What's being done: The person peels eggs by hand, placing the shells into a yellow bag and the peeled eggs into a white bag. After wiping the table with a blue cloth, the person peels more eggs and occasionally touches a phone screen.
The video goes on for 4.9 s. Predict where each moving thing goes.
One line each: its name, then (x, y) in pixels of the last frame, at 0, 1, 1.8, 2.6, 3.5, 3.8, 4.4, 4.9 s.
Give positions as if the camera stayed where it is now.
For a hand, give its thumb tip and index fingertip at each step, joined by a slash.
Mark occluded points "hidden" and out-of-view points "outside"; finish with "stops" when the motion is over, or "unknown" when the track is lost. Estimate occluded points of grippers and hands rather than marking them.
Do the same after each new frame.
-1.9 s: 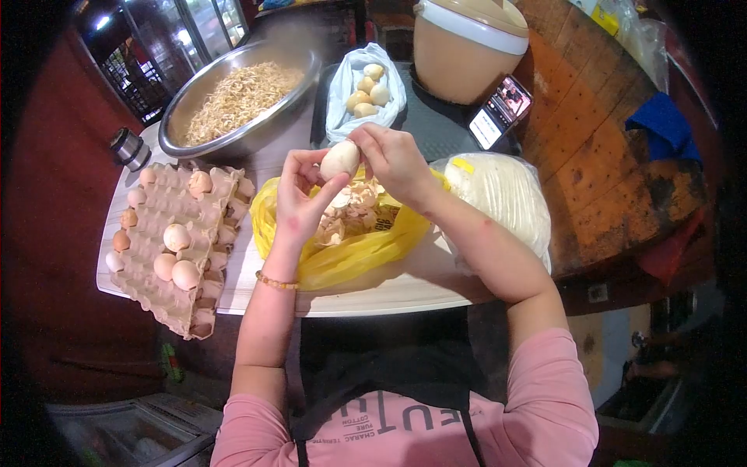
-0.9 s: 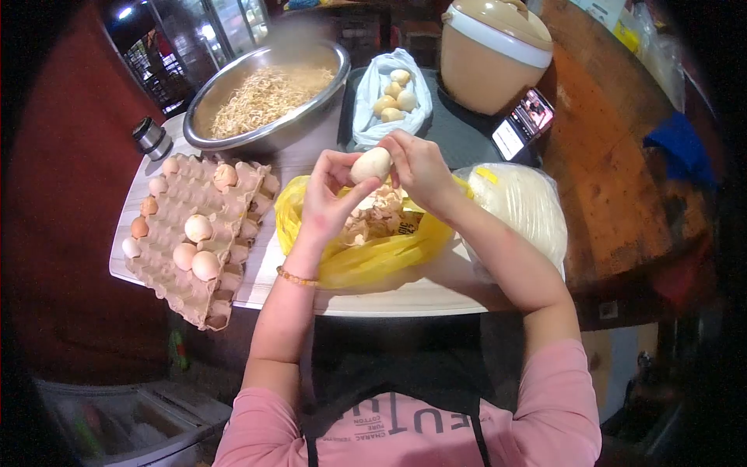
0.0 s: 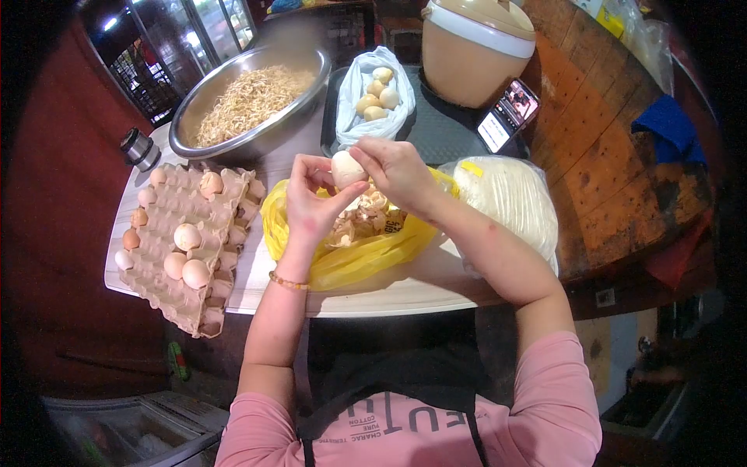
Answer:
pale boiled egg: (348, 169) (348, 172) (329, 150) (349, 160) (339, 158) (351, 164) (352, 166) (338, 161)
left hand: (365, 182)/(332, 164) (368, 184)/(333, 165) (315, 162)/(326, 139) (354, 174)/(346, 153) (323, 166)/(331, 145) (341, 172)/(338, 151) (347, 174)/(341, 157) (340, 169)/(335, 150)
right hand: (352, 150)/(362, 156) (354, 151)/(360, 148) (363, 146)/(371, 144) (355, 147)/(361, 151) (369, 136)/(377, 142) (358, 146)/(358, 145) (363, 143)/(371, 147) (367, 137)/(377, 140)

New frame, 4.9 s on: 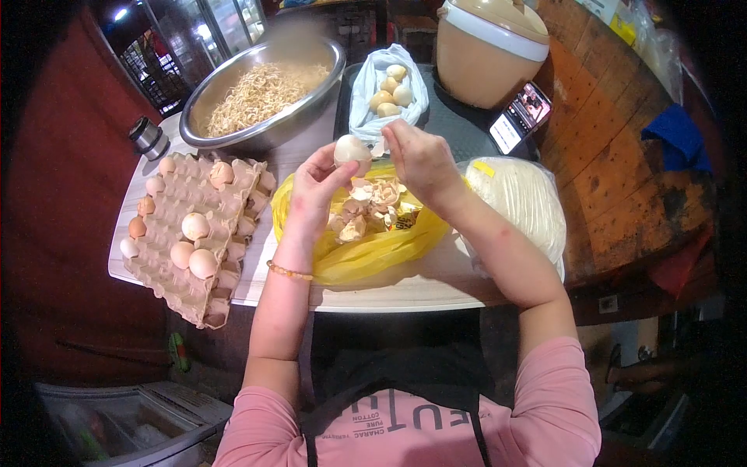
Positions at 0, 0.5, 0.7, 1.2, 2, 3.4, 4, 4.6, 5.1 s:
pale boiled egg: (353, 155) (355, 154) (359, 158) (357, 157) (352, 149) (362, 153) (358, 163) (359, 167) (364, 167)
left hand: (354, 162)/(350, 144) (357, 166)/(341, 147) (367, 170)/(345, 151) (358, 165)/(345, 145) (350, 164)/(344, 140) (360, 169)/(356, 136) (344, 152)/(344, 137) (355, 162)/(338, 132) (360, 171)/(344, 126)
right hand: (383, 132)/(393, 136) (365, 147)/(372, 142) (366, 147)/(371, 145) (385, 132)/(392, 134) (369, 143)/(373, 140) (373, 141)/(369, 132) (382, 139)/(387, 137) (371, 157)/(376, 151) (389, 129)/(397, 128)

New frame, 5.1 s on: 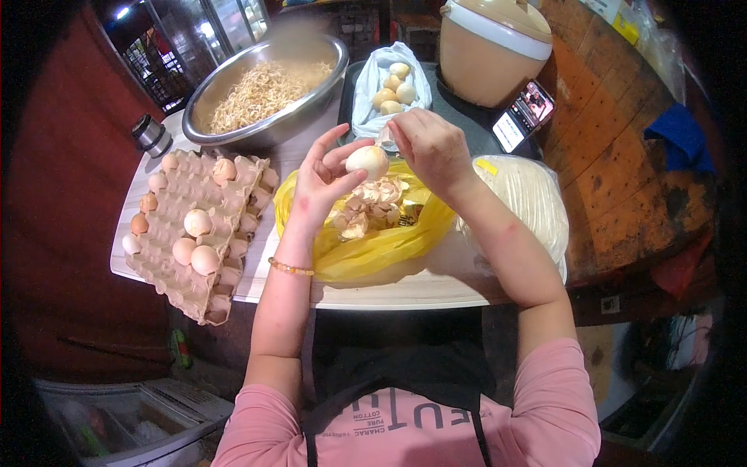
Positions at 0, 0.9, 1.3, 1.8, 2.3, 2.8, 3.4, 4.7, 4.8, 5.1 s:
left hand: (363, 167)/(347, 123) (365, 173)/(326, 108) (365, 177)/(329, 112) (364, 179)/(332, 109) (362, 179)/(327, 109) (368, 181)/(336, 114) (364, 165)/(367, 141) (355, 167)/(341, 124) stops
right hand: (392, 126)/(400, 125) (373, 159)/(373, 146) (378, 159)/(381, 155) (395, 133)/(400, 130) (373, 151)/(376, 141) (382, 159)/(380, 153) (380, 143)/(385, 138) (377, 152)/(380, 144) stops

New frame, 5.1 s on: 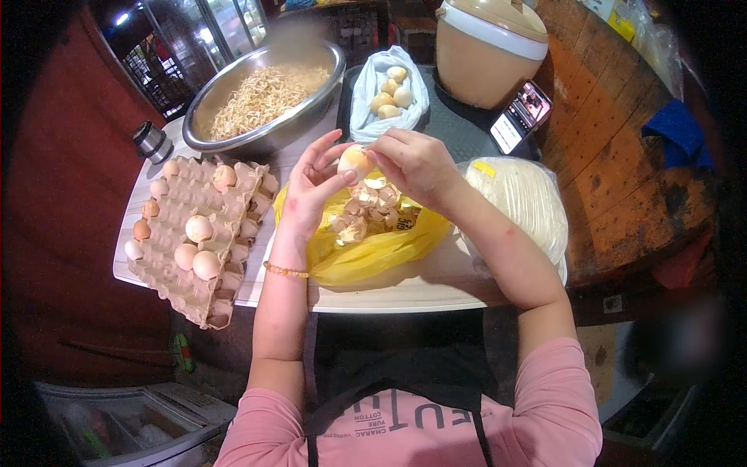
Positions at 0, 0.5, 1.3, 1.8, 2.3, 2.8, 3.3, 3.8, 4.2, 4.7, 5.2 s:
pale boiled egg: (356, 162) (352, 164) (352, 163) (333, 155) (346, 165) (351, 168) (340, 164) (351, 169) (338, 163) (365, 105) (379, 81)
left hand: (352, 171)/(339, 130) (336, 165)/(341, 136) (340, 160)/(353, 138) (312, 145)/(341, 142) (324, 148)/(363, 159) (341, 156)/(361, 170) (323, 146)/(353, 169) (338, 151)/(359, 174) (321, 146)/(352, 166) (377, 111)/(362, 83) (388, 80)/(373, 72)
right hand: (375, 153)/(378, 149) (390, 137)/(398, 136) (370, 163)/(377, 150) (373, 163)/(380, 157) (367, 162)/(370, 149) (368, 170)/(376, 161) (367, 177)/(370, 169) (367, 171)/(377, 163) (364, 178)/(374, 171) (362, 202)/(371, 195) (372, 194)/(373, 189)

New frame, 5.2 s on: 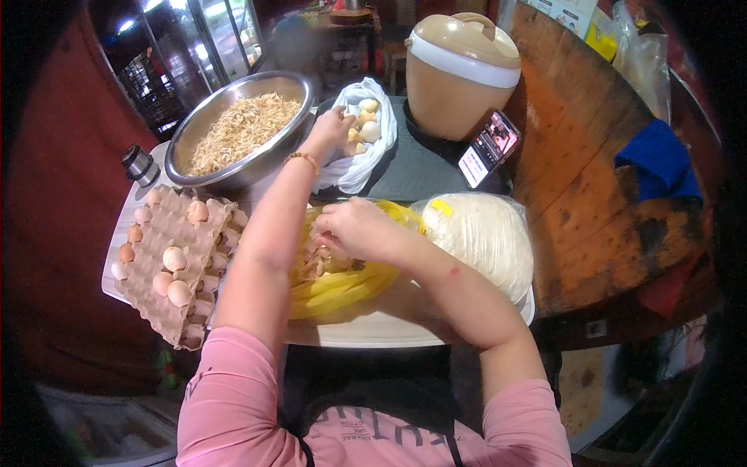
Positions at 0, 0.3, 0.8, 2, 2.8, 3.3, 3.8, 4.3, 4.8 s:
light brown boiled egg: (180, 293) (180, 293) (180, 293) (180, 293) hidden hidden hidden (296, 228) (312, 212)
left hand: (354, 115)/(342, 107) (354, 109)/(347, 100) (366, 102)/(362, 99) (357, 96)/(353, 99) (216, 275)/(215, 255) (200, 300)/(170, 279) (238, 299)/(210, 278) (283, 231)/(285, 206) (300, 197)/(321, 208)
right hand: (325, 236)/(327, 231) (323, 234)/(324, 229) (331, 235)/(334, 223) (333, 224)/(340, 215) (333, 218)/(337, 212) (317, 226)/(321, 215) (316, 228)/(319, 217) (305, 267)/(277, 207) (308, 230)/(299, 185)

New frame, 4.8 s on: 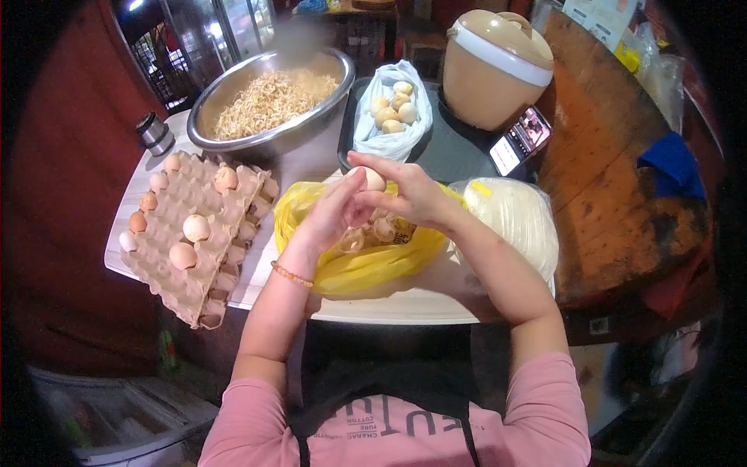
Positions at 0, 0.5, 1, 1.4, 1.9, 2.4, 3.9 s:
light brown boiled egg: (366, 181) (360, 184) (340, 179) (346, 179) (349, 183) (348, 182) (337, 161)
left hand: (354, 164)/(373, 179) (355, 168)/(364, 187) (331, 154)/(350, 171) (336, 157)/(353, 178) (337, 157)/(358, 178) (327, 162)/(352, 168) (311, 160)/(332, 145)
right hand: (362, 198)/(355, 152) (358, 198)/(350, 153) (356, 191)/(348, 151) (357, 187)/(349, 154) (367, 178)/(364, 167) (372, 168)/(375, 163) (372, 164)/(367, 161)

